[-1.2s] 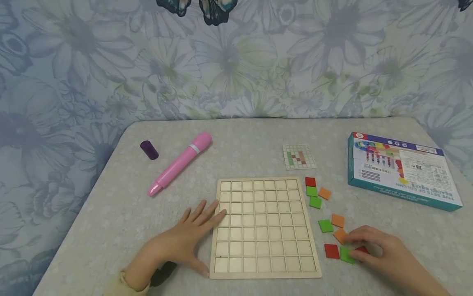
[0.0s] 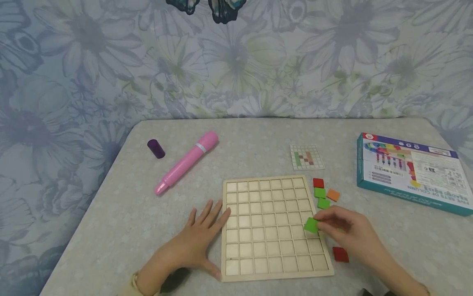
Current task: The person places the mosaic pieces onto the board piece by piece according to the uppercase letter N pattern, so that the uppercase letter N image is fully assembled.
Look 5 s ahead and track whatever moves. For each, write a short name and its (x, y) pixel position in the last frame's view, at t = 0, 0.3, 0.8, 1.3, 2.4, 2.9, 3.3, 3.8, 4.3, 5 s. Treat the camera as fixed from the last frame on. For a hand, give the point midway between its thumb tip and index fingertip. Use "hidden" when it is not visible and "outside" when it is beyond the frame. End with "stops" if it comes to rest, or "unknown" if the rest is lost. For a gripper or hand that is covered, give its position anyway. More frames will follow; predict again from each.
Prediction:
green square tile: (312, 225) (260, 232) (246, 243) (246, 250) stops
green square tile: (334, 228) (334, 228) (334, 228) (334, 228) (334, 228) (333, 226) (283, 216) (244, 231) (244, 235) (244, 235)
right hand: (308, 222) (258, 228) (241, 241) (241, 247) (324, 224) (325, 223) (279, 213) (239, 228) (238, 233) (242, 230)

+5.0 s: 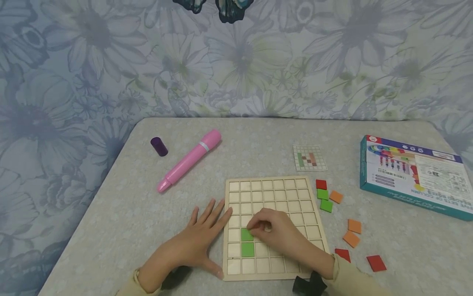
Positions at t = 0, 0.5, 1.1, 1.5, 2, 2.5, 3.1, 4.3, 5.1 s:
green square tile: (327, 206) (327, 206) (326, 207) (324, 207) (270, 201) (246, 216) (246, 221) stops
green square tile: (322, 194) (322, 194) (322, 194) (322, 194) (322, 194) (322, 194) (322, 194) (321, 194) (299, 189)
right hand: (245, 230) (320, 199) (320, 206) (321, 204) (270, 199) (242, 213) (243, 218) (316, 194) (294, 186)

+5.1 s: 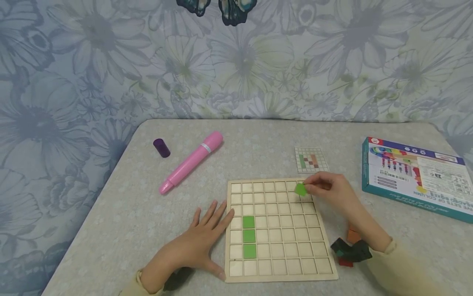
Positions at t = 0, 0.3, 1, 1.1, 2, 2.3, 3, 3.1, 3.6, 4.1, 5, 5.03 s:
green square tile: (301, 190) (254, 201) (247, 210) stops
orange square tile: (353, 236) (353, 236) (353, 236) (353, 236) (353, 236) (353, 236) (352, 239) (352, 239) (303, 224) (290, 233) stops
right hand: (296, 187) (252, 196) (242, 206) (241, 206) (363, 226) (355, 235) (348, 238) (347, 237) (299, 221) (285, 229) (336, 246) (337, 248)

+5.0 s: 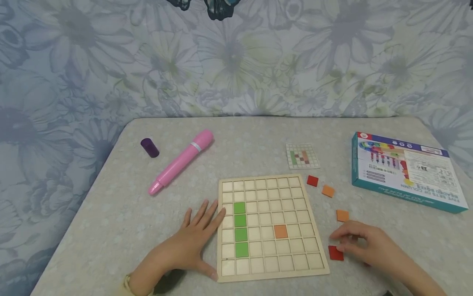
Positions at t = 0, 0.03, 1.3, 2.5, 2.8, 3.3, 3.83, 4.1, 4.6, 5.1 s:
red square tile: (336, 253) (336, 253) (286, 239) (283, 247) stops
red square tile: (368, 258) (368, 258) (368, 258) (368, 258) (368, 256) (344, 235) (269, 223) (267, 227) (267, 233) (267, 233)
right hand: (327, 242) (327, 244) (283, 236) (351, 243) (357, 255) (336, 233) (266, 220) (263, 224) (262, 229) (303, 177)

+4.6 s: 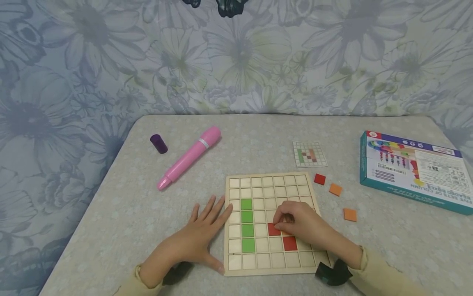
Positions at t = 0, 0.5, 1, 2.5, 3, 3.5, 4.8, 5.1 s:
orange square tile: (350, 215) (350, 215) (350, 215) (350, 215) (350, 215) (348, 216) (286, 215) (285, 215)
red square tile: (319, 178) (319, 180) (320, 179) (259, 217) stops
right hand: (269, 225) (311, 175) (313, 179) (256, 211) (327, 195) (345, 216) (281, 210) (280, 211)

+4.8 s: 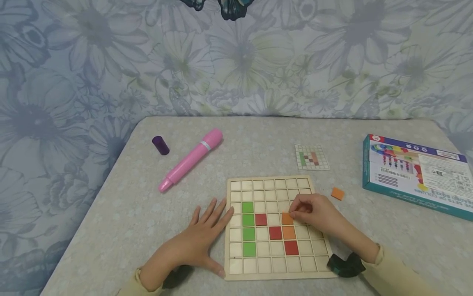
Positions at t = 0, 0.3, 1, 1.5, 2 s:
right hand: (283, 214) (282, 215) (330, 190) (323, 189) unknown

